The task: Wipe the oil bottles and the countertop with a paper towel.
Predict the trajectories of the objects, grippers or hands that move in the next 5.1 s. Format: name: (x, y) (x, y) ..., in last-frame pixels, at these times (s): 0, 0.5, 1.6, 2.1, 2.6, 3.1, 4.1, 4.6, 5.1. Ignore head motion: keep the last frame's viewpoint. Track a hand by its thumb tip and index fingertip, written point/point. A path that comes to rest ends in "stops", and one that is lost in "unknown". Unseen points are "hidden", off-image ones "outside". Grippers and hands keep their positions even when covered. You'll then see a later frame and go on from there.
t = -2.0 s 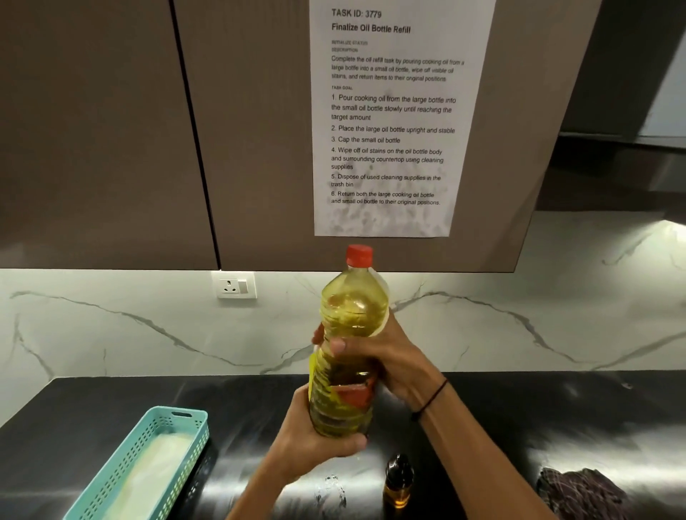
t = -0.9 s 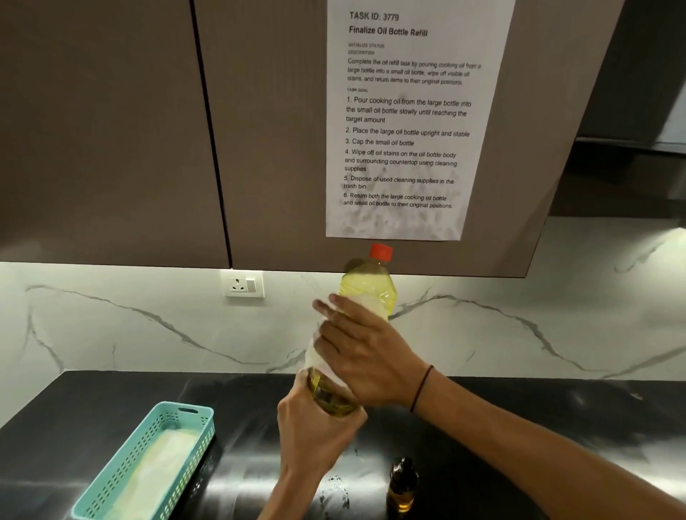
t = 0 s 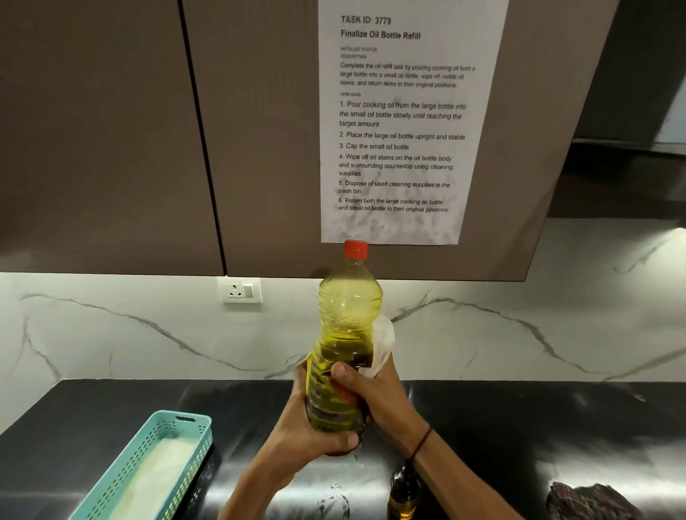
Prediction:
large yellow oil bottle with red cap: (345, 348) (324, 359) (312, 354) (302, 346) (305, 352) (319, 387) (287, 411) (262, 432) (253, 453)
white paper towel: (381, 345) (366, 377) (353, 431) (327, 463) (333, 451) (315, 477) (304, 507) (374, 443) (327, 471)
left hand: (358, 446)/(330, 368) (339, 373)/(327, 331) (335, 338)/(317, 300) (323, 328)/(297, 293) (326, 337)/(302, 300) (344, 369)/(324, 333) (309, 397)/(289, 381) (288, 423)/(269, 397) (272, 444)/(255, 417)
right hand: (326, 365)/(339, 332) (310, 406)/(337, 351) (388, 398)/(338, 394) (345, 426)/(323, 432) (381, 390)/(323, 401) (355, 425)/(311, 418) (321, 471)/(298, 467) (359, 434)/(376, 430) (301, 496)/(315, 465)

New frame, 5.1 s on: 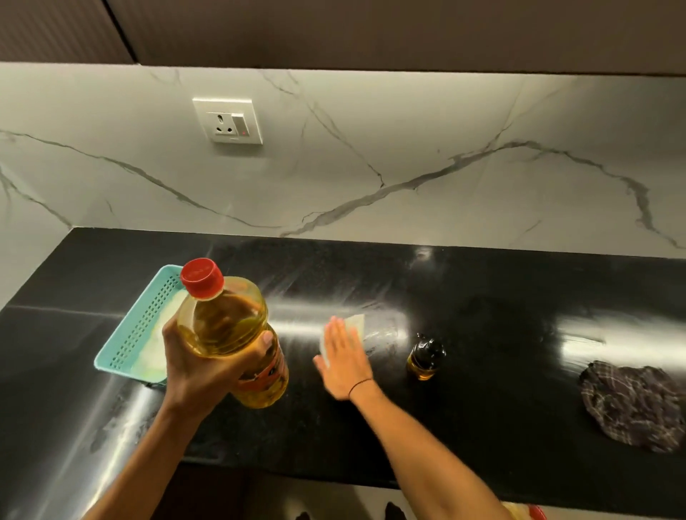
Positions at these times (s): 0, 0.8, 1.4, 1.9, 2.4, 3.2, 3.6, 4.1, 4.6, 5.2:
large yellow oil bottle with red cap: (238, 343) (252, 343) (255, 354) (222, 360) (228, 354) (324, 329) (358, 329) stops
small dark oil bottle with black cap: (426, 359) (426, 359) (426, 359) (426, 359) (426, 359) (426, 359) (426, 359) (426, 359) (426, 359) (448, 353)
white paper towel: (345, 332) (317, 388) (369, 331) (374, 327) (301, 381) (357, 401) (449, 444) (494, 400) (503, 401) (508, 402)
left hand: (263, 333)/(238, 298) (272, 338)/(251, 302) (280, 353)/(256, 315) (249, 355)/(221, 315) (256, 354)/(226, 314) (347, 332)/(320, 302) (384, 334)/(355, 302) (381, 436)/(376, 420) (466, 395)/(430, 344) (469, 371)/(452, 352)
right hand: (318, 353)/(333, 325) (303, 413)/(315, 371) (345, 345)/(365, 321) (359, 344)/(369, 318) (287, 410)/(288, 371) (370, 383)/(358, 383) (461, 418)/(455, 421) (535, 398)/(502, 380) (535, 384)/(514, 380) (552, 387)/(504, 380)

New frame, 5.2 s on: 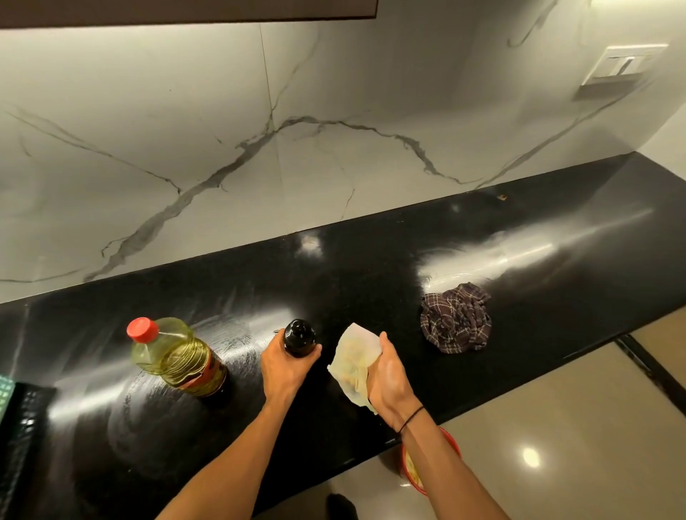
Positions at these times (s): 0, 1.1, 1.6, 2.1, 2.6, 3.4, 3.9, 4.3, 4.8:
small dark oil bottle with black cap: (300, 340) (278, 307) (280, 303) (297, 269) (292, 294) (306, 262) (303, 253) (288, 258) (273, 253)
white paper towel: (355, 365) (303, 297) (300, 371) (320, 282) (290, 378) (311, 348) (327, 348) (301, 363) (298, 273)
left hand: (321, 350)/(301, 338) (292, 341)/(288, 312) (296, 345)/(294, 300) (301, 318)/(278, 274) (309, 338)/(304, 287) (316, 308)/(313, 258) (332, 320)/(321, 242) (304, 312)/(309, 269) (315, 286)/(297, 264)
right hand: (384, 335)/(349, 345) (243, 325)/(261, 277) (238, 325)/(254, 274) (262, 278)/(297, 242) (241, 333)/(248, 267) (255, 289)/(274, 237) (247, 262)/(287, 220) (226, 305)/(239, 216) (187, 275)/(269, 215)

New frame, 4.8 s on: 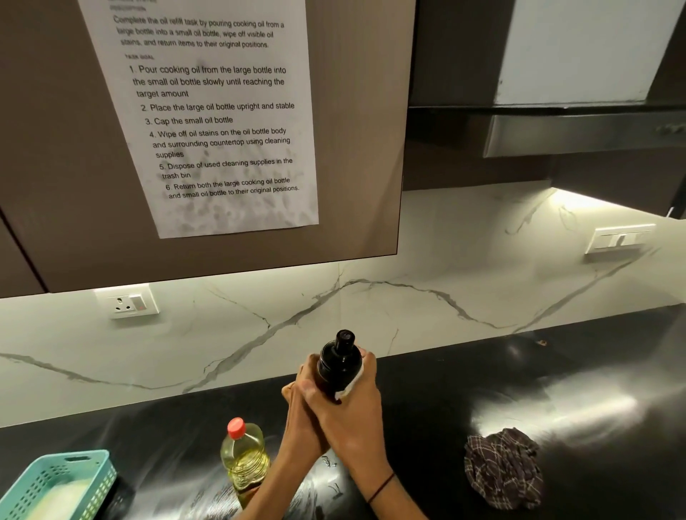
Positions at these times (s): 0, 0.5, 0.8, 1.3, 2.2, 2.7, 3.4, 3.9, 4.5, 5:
small dark oil bottle with black cap: (338, 372) (344, 377) (335, 370) (336, 369) (353, 364) (337, 363) (347, 390) (331, 398) (282, 434) (258, 427)
white paper towel: (352, 384) (344, 414) (339, 432) (362, 378) (380, 376) (363, 425) (370, 384) (383, 370) outside (333, 471)
left hand: (361, 393)/(351, 381) (361, 414)/(350, 361) (361, 412)/(340, 360) (350, 376)/(338, 360) (371, 374)/(353, 346) (359, 375)/(331, 342) (370, 408)/(355, 370) (357, 420)/(330, 373) (306, 447)/(284, 409) (280, 436)/(258, 403)
right hand: (296, 379)/(338, 349) (369, 331)/(329, 342) (361, 368)/(334, 363) (366, 366)/(335, 365) (395, 366)/(350, 354) (392, 389)/(346, 385) (391, 343)/(356, 306) (430, 342)/(402, 327) (325, 498)/(321, 500) (318, 515)/(326, 475)

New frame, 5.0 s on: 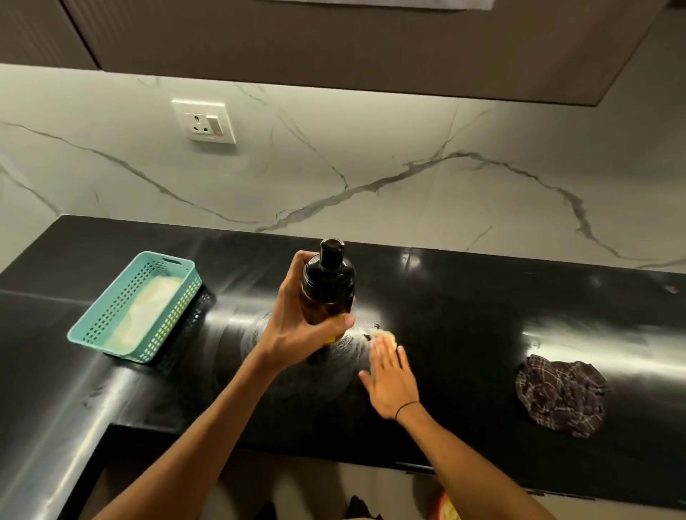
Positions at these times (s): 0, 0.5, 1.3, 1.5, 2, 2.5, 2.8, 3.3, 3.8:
small dark oil bottle with black cap: (328, 292) (315, 300) (297, 340) (294, 345) (305, 342) (310, 345) (320, 343) (328, 339) (337, 340)
white paper towel: (384, 341) (350, 326) (369, 299) (382, 286) (391, 290) (337, 351) (430, 320) (375, 363) (331, 393)
left hand: (351, 309)/(331, 267) (343, 315)/(323, 277) (328, 353)/(302, 314) (325, 361)/(300, 318) (333, 351)/(310, 314) (340, 358)/(320, 322) (351, 359)/(330, 327) (359, 359)/(338, 326) (364, 358)/(343, 323)
right hand: (363, 370)/(376, 341) (348, 359)/(350, 329) (375, 325)/(369, 299) (384, 308)/(381, 282) (398, 308)/(388, 284) (342, 360)/(339, 332) (431, 348)/(441, 313) (369, 384)/(378, 353) (340, 421)/(327, 386)

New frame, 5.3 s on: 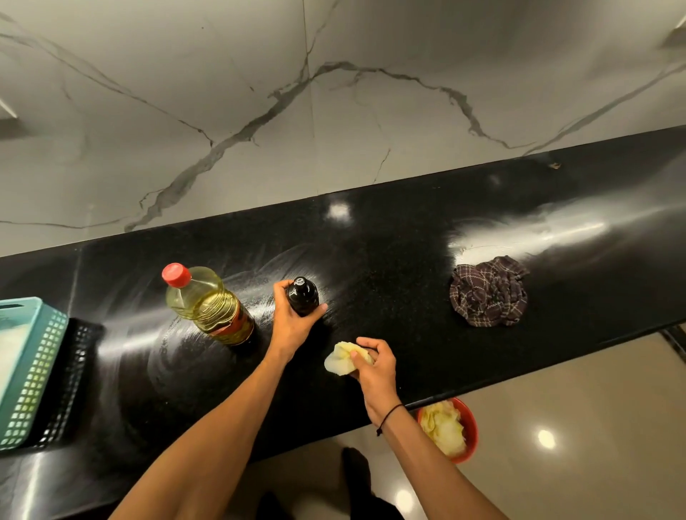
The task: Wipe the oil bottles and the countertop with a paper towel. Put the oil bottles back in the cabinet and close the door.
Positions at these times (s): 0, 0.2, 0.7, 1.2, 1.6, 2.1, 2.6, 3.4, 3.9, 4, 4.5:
white paper towel: (345, 358) (347, 350) (316, 358) (327, 353) (354, 369) (479, 453) (531, 449) (494, 438) hidden hidden hidden
left hand: (326, 312)/(299, 289) (322, 330)/(289, 296) (314, 365)/(313, 351) (298, 350)/(297, 340) (351, 371)/(347, 356) (474, 447)/(474, 436) (505, 434)/(505, 419) (474, 394)/(479, 386) (397, 352)/(401, 342) (364, 342)/(367, 329) (209, 203)/(207, 174)
right hand: (352, 355)/(358, 341) (354, 341)/(357, 338) (318, 364)/(315, 350) (334, 356)/(346, 349) (355, 364)/(363, 360) (484, 456)/(490, 447) (545, 459)/(554, 456) (512, 451)/(520, 445) (446, 366)/(445, 360) (410, 350)/(409, 344) (302, 201)/(300, 190)

